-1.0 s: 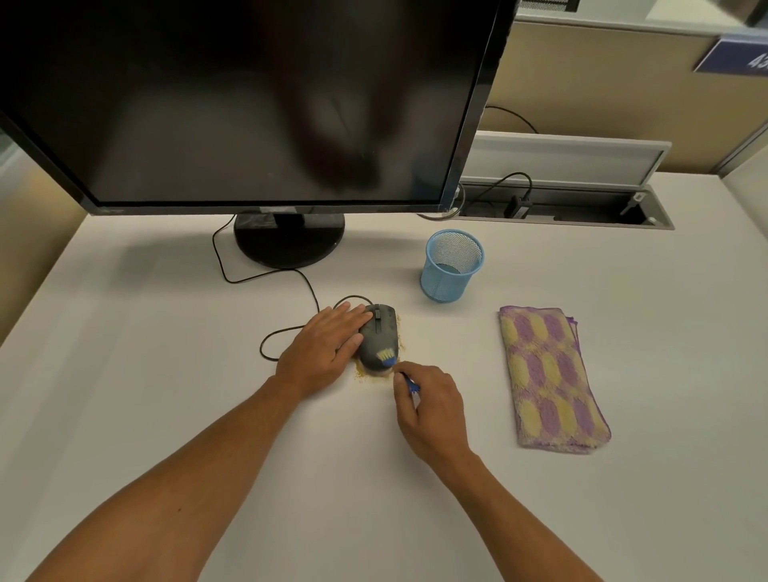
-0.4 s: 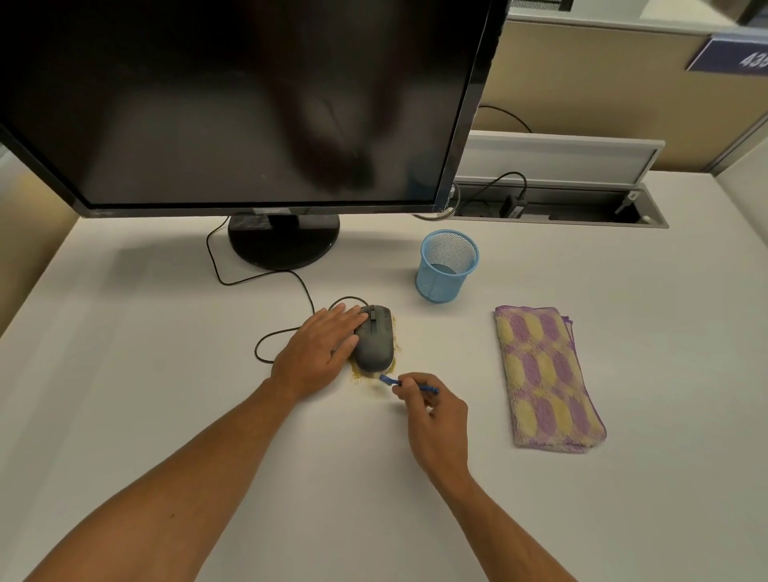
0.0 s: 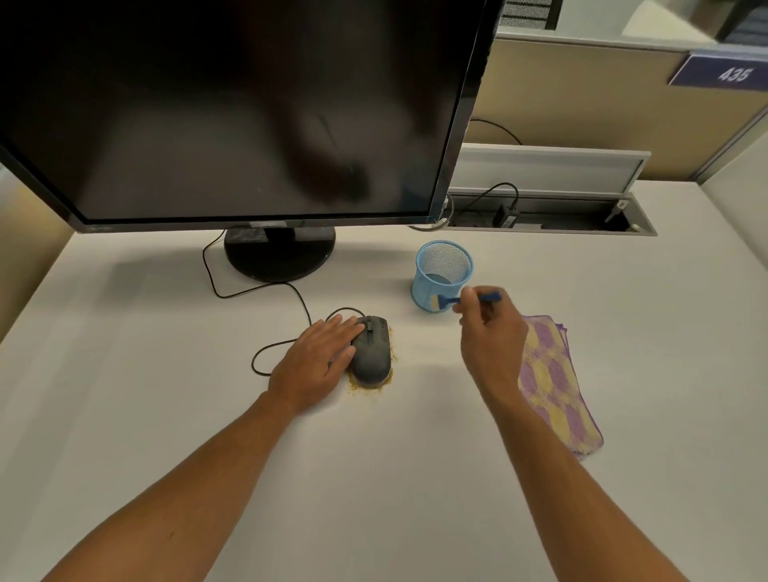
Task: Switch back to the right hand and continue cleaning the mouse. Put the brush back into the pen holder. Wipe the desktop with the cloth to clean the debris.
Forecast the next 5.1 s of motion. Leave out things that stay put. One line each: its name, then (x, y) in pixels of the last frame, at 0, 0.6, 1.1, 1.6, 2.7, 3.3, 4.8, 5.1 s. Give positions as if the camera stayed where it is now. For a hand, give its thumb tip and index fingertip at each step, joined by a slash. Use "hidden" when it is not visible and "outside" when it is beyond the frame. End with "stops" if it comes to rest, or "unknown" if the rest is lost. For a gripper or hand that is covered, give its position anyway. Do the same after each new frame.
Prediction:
small blue brush: (464, 299) (436, 270) (429, 265) stops
dark gray wired mouse: (371, 350) (371, 350) (371, 350) (371, 350) (371, 350) (363, 336) (370, 316) (378, 319)
purple and yellow cloth: (550, 385) (550, 385) (550, 385) (540, 382) (483, 386) (467, 382) (447, 401) (445, 409)
left hand: (350, 347)/(359, 320) (350, 347)/(360, 321) (350, 348)/(360, 322) (349, 348)/(359, 323) (355, 340)/(354, 317) (382, 351)/(345, 314) (378, 331)/(365, 303) (387, 336)/(372, 311)
right hand: (470, 288)/(466, 294) (446, 240)/(455, 239) (491, 309)/(495, 303) (505, 359)/(525, 336) (449, 373)/(456, 346) (427, 376)/(423, 350) (411, 400)/(395, 380) (397, 414)/(381, 389)

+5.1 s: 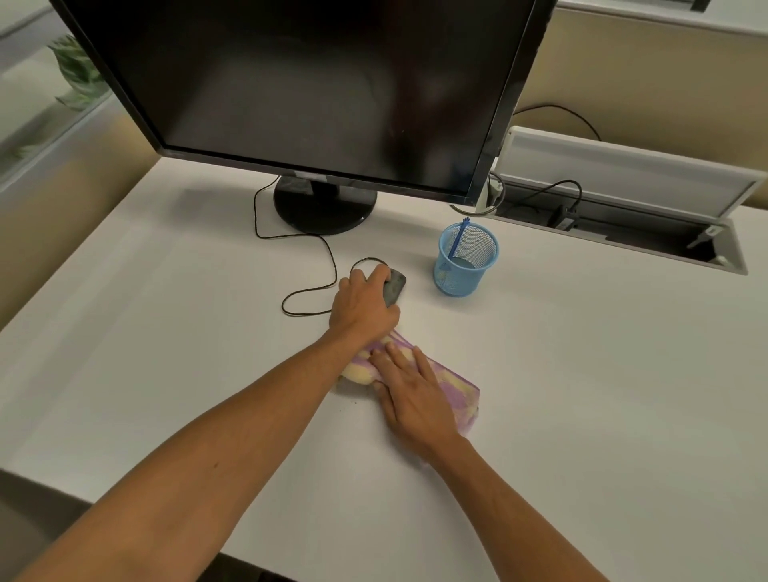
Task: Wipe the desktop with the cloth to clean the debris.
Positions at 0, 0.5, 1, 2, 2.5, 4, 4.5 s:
purple and yellow cloth: (412, 379) (411, 393) (378, 406) (227, 559) outside (500, 387) (499, 388)
left hand: (393, 306)/(385, 278) (356, 305)/(346, 286) (258, 381)/(265, 358) (252, 387)/(264, 358) stops
right hand: (377, 377)/(372, 352) (391, 385)/(387, 357) (356, 392)/(359, 359) (200, 565)/(206, 512) (220, 575)/(218, 574) (528, 376)/(521, 358) (500, 388)/(516, 373)

